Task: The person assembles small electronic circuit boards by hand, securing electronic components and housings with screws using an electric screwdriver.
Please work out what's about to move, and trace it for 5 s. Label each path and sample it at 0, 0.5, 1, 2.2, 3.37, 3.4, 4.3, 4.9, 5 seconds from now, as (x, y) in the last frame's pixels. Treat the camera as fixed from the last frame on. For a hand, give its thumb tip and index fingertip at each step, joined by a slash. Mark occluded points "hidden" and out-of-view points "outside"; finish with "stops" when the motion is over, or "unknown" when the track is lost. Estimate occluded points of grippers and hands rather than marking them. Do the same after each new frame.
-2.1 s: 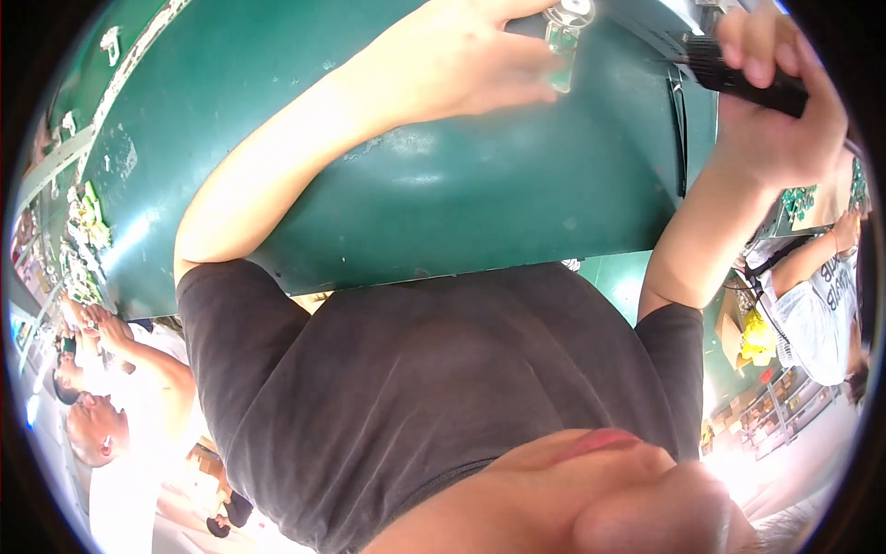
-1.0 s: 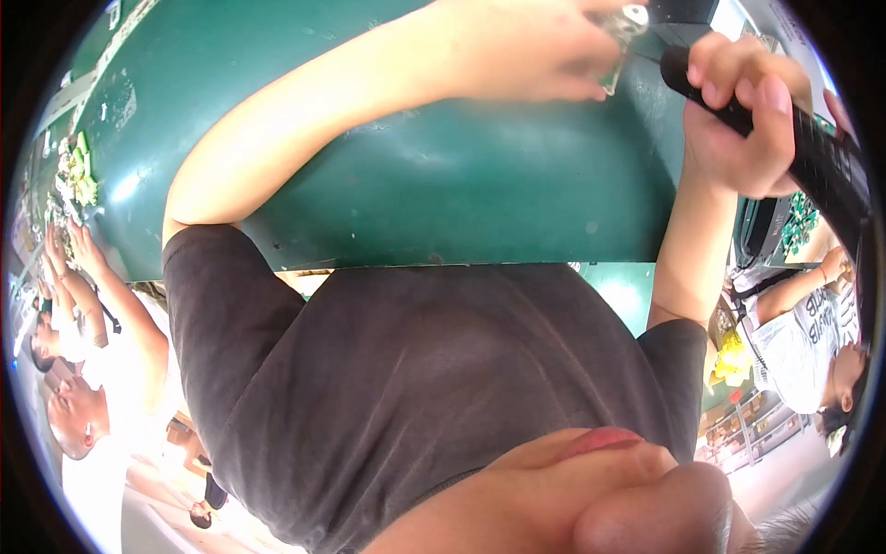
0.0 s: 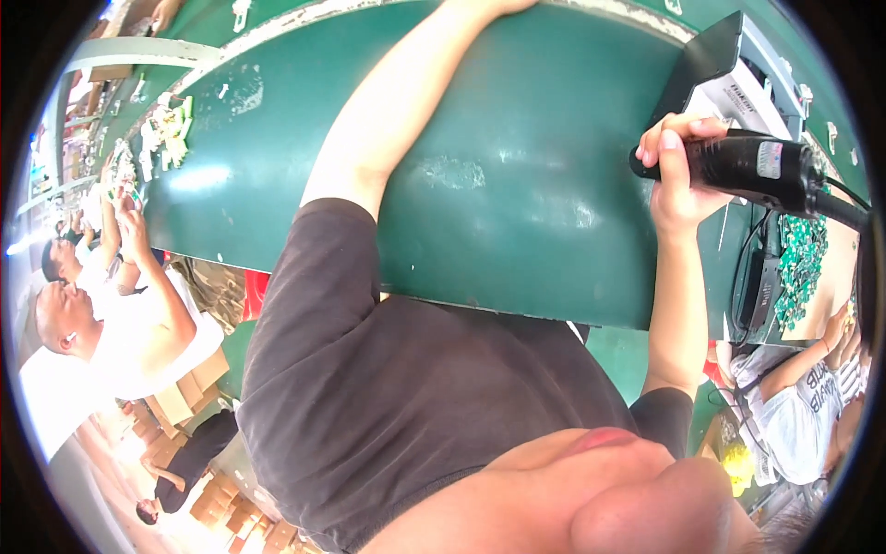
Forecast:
black electric screwdriver: (738, 163) (733, 171) (726, 157) (731, 150) (743, 166) (754, 174) (742, 181) (723, 197) (724, 200)
clear housing with circuit board: hidden outside outside outside hidden hidden (614, 144) (622, 167) (623, 167)
left hand: outside outside outside outside outside outside (584, 166)/(596, 148) (588, 201)/(599, 183) (590, 205)/(601, 187)
right hand: (660, 131)/(696, 115) (665, 133)/(695, 127) (652, 124)/(696, 113) (648, 120)/(702, 96) (659, 128)/(716, 107) (668, 128)/(723, 108) (793, 202)/(750, 141) (761, 213)/(728, 177) (759, 210)/(728, 178)

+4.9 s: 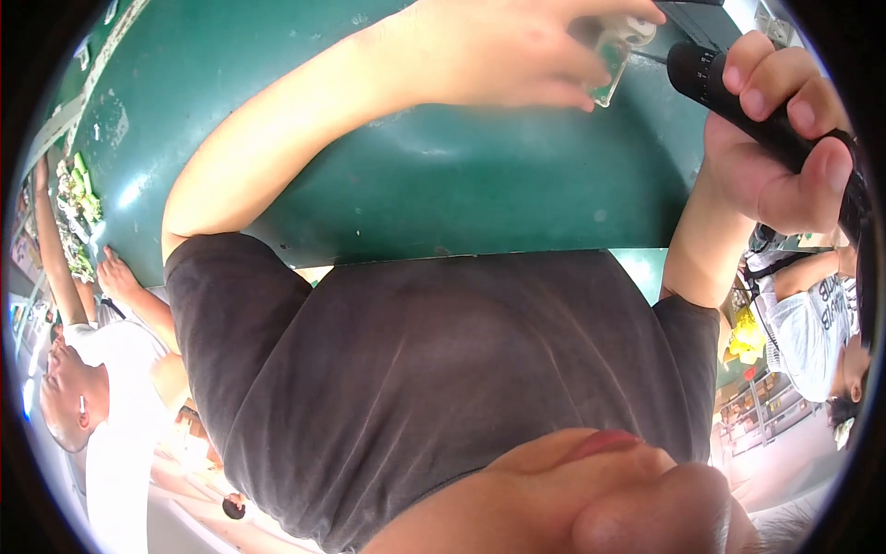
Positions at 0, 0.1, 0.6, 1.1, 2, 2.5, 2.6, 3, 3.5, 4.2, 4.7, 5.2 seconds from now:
black electric screwdriver: (786, 136) (785, 137) (786, 140) (784, 112) (821, 102) (817, 103) (818, 101) (819, 111) (811, 89) (800, 64) (806, 105) (808, 158)
clear housing with circuit board: (617, 58) (621, 58) (614, 58) (580, 39) hidden hidden hidden hidden hidden hidden hidden hidden
clear housing with circuit board: hidden hidden hidden hidden hidden hidden hidden hidden hidden hidden outside (605, 38)
left hand: (562, 98)/(575, 70) (566, 104)/(579, 75) (561, 100)/(568, 72) (547, 86)/(566, 61) unknown
right hand: (837, 185)/(802, 114) (831, 173)/(796, 108) (802, 156)/(794, 90) unknown

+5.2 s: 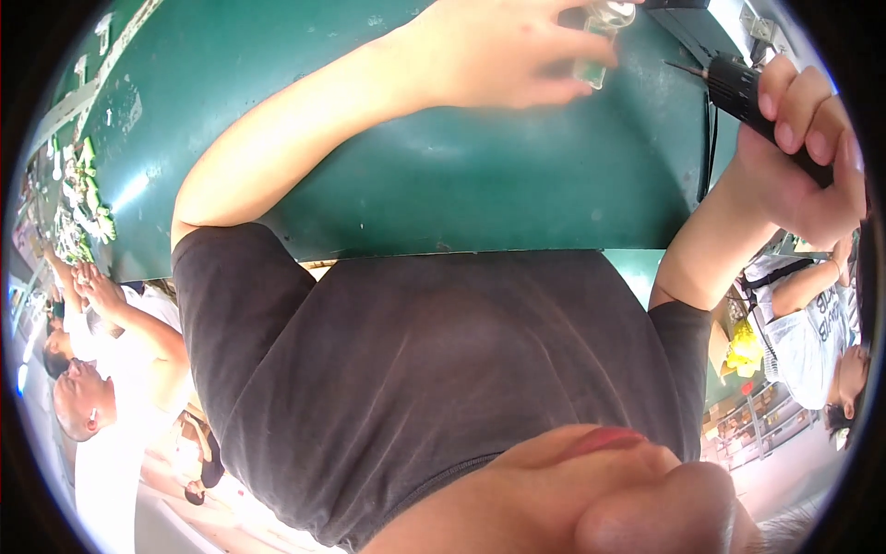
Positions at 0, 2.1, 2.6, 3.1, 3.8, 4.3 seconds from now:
black electric screwdriver: (789, 136) (793, 132) (820, 150) hidden (816, 128) (796, 95)
clear housing with circuit board: (601, 42) (582, 37) (591, 35) (586, 32) (613, 43) (605, 39)
left hand: (574, 82)/(611, 51) (552, 91)/(564, 69) (564, 83)/(574, 61) (564, 82)/(573, 60) (580, 93)/(592, 74) (581, 93)/(590, 72)

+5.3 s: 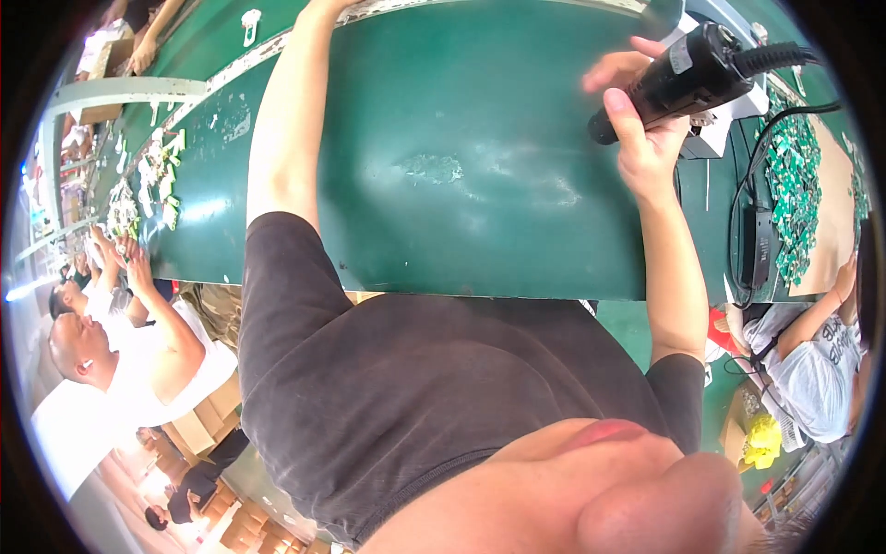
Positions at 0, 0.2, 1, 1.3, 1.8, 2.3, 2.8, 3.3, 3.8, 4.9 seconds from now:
black electric screwdriver: (671, 83) (712, 98) (733, 154) (716, 150) (672, 131) (658, 117) (685, 117) (775, 170) (742, 154) (686, 137)
clear housing with circuit board: hidden hidden (579, 106) (583, 119) (591, 134) (581, 132) hidden hidden hidden hidden
clear housing with circuit board: hidden hidden hidden hidden hidden hidden hidden hidden (577, 122) (587, 141)
left hand: outside outside (574, 141)/(581, 86) (566, 152)/(575, 134) (571, 168)/(580, 155) (564, 165)/(573, 151) outside outside (578, 135)/(593, 91) (558, 173)/(565, 155)
right hand: (602, 84)/(630, 34) (658, 80)/(683, 34) (739, 123)/(725, 140) (715, 122)/(701, 137) (664, 109)/(680, 81) (626, 105)/(640, 73) (611, 105)/(644, 63) (777, 146)/(753, 145) (767, 129)/(752, 141) (657, 130)/(654, 118)

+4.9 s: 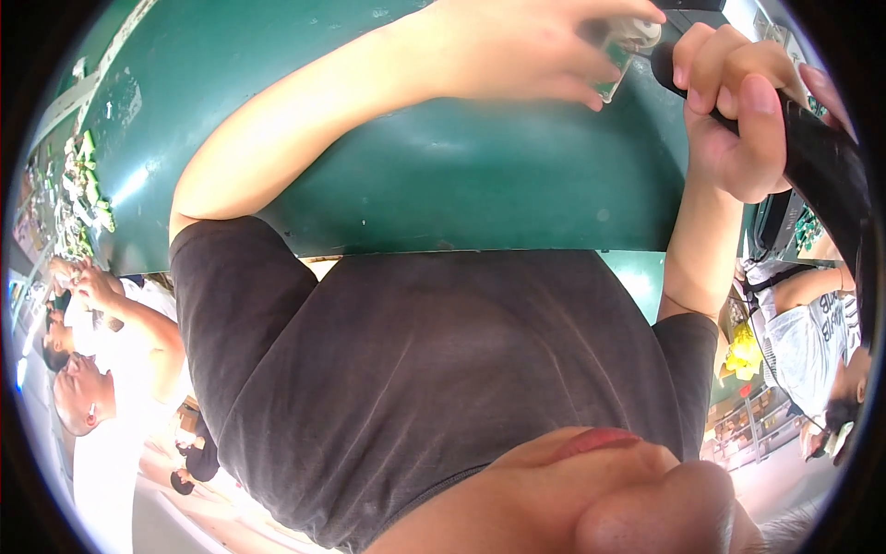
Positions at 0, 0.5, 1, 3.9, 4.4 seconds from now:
black electric screwdriver: (795, 136) (805, 138) (826, 123) (797, 143) (759, 53)
clear housing with circuit board: (622, 57) outside hidden hidden hidden
clear housing with circuit board: hidden hidden hidden (643, 58) (593, 38)
left hand: (573, 97)/(585, 71) outside unknown
right hand: (752, 96)/(755, 81) (726, 59)/(766, 25) unknown

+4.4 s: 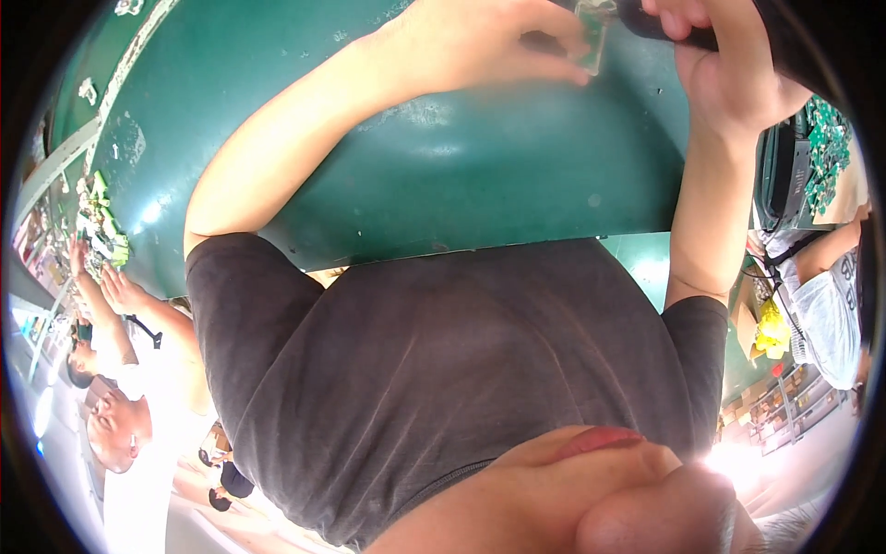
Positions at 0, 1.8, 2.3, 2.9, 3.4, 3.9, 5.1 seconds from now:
black electric screwdriver: (761, 36) hidden (724, 46) hidden hidden hidden (804, 105)

